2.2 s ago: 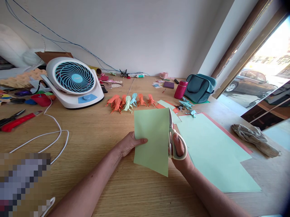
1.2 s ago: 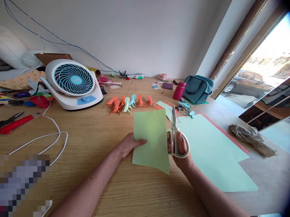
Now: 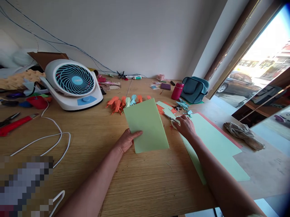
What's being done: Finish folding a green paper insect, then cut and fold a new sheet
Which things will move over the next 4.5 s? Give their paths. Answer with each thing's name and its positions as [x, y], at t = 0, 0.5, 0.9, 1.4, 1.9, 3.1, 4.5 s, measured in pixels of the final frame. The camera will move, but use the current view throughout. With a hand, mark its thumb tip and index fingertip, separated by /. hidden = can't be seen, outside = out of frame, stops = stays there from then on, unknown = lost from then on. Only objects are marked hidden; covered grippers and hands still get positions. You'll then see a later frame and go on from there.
light green paper sheet: [146, 126] [148, 128] [147, 128] [142, 124] [138, 121] stops
light green paper sheet: hidden [162, 120] [167, 123] [179, 122] [178, 125] stops
thin green paper sliver: hidden [170, 165] [170, 165] hidden hidden [167, 127] [164, 114]
left hand: [143, 132]/[143, 127] [146, 134]/[145, 128] [144, 130]/[142, 128] [140, 127]/[138, 124] [132, 124]/[133, 121] stops
right hand: [173, 121]/[173, 121] [164, 128]/[167, 134] [174, 123]/[174, 127] [191, 121]/[190, 117] [171, 172]/[168, 159] [166, 129]/[164, 129] [167, 116]/[164, 115]

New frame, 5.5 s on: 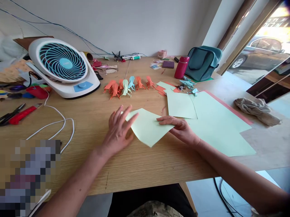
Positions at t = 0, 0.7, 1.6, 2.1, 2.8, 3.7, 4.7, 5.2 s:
light green paper sheet: [148, 127] [143, 143] [151, 146] [161, 131] [137, 135] [142, 127] [149, 123] [155, 119]
left hand: [133, 129]/[138, 114] [150, 165]/[154, 158] [153, 149]/[144, 152] [160, 140]/[158, 132] [154, 128]/[154, 124] [158, 120]/[155, 122] [155, 116]/[152, 120] [154, 116]/[153, 121]
right hand: [166, 128]/[159, 125] [174, 156]/[168, 155] [175, 151]/[171, 146] [165, 132]/[166, 133] [163, 121]/[161, 121] [164, 117]/[162, 116] [168, 112]/[166, 116] [170, 111]/[168, 114]

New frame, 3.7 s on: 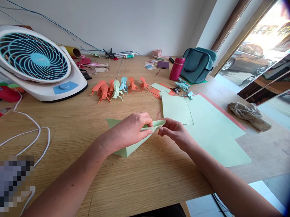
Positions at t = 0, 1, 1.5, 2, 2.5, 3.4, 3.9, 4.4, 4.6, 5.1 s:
light green paper sheet: [134, 140] [142, 135] [149, 130] [155, 127] [157, 127] [156, 128] [156, 129] [149, 128] [145, 128] [140, 127]
left hand: [152, 131]/[149, 133] [149, 126]/[145, 131] [148, 126]/[147, 132] [149, 128]/[146, 134] [149, 130]/[146, 137] [149, 131]/[147, 140] [148, 131]/[147, 140] [144, 125]/[140, 133] [142, 123]/[138, 128] [137, 118]/[134, 121]
right hand: [159, 128]/[157, 125] [164, 122]/[161, 126] [166, 121]/[163, 124] [166, 121]/[164, 122] [167, 120]/[165, 122] [168, 121]/[167, 124] [168, 121]/[166, 124] [170, 119]/[169, 122] [172, 117]/[171, 120] [171, 116]/[171, 120]

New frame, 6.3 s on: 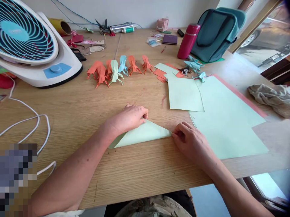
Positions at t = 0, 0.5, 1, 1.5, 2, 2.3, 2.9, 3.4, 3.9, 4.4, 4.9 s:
light green paper sheet: [140, 134] [149, 133] [134, 129] [134, 131] [136, 131] [135, 131] [133, 132] [133, 131] [133, 131] [128, 130] [128, 131]
left hand: [144, 119]/[144, 122] [146, 120]/[147, 127] [169, 158]/[170, 135] [171, 160]/[169, 135] [171, 160]/[169, 135] [170, 160]/[169, 134] [172, 162]/[169, 135] [170, 161]/[169, 135] [170, 159]/[168, 137] [170, 160]/[166, 140] [170, 164]/[164, 142]
right hand: [177, 135]/[179, 138] [177, 136]/[170, 139] [178, 144]/[170, 142] [177, 146]/[170, 140] [188, 144]/[180, 136] [180, 149]/[170, 138] [180, 151]/[170, 138] [179, 148]/[169, 137] [160, 113]/[154, 113] [151, 122]/[144, 124] [151, 126]/[141, 125]

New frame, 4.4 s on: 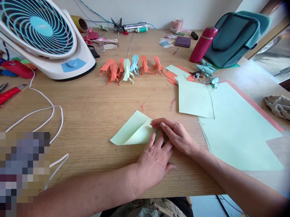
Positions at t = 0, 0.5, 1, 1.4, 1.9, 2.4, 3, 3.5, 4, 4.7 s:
light green paper sheet: [136, 129] [136, 130] [136, 130] [136, 130] [137, 130] [139, 130] [139, 132] [142, 133] [143, 127] [147, 154]
right hand: [161, 123]/[153, 125] [160, 128]/[150, 125] [160, 128]/[149, 125] [161, 128]/[149, 125] [161, 129]/[149, 125] [161, 129]/[149, 125] [160, 131]/[148, 126] [167, 143]/[157, 129] [169, 142]/[160, 142] [176, 129]/[170, 123]

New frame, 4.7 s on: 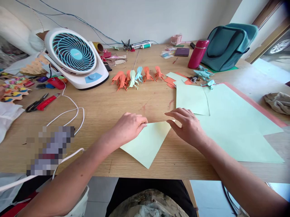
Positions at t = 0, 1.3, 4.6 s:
light green paper sheet: [146, 141] [150, 142] [143, 90]
left hand: [146, 124]/[146, 127] [138, 140]/[138, 128] [146, 103]/[144, 100]
right hand: [169, 121]/[164, 117] [167, 134]/[170, 119] [158, 108]/[161, 97]

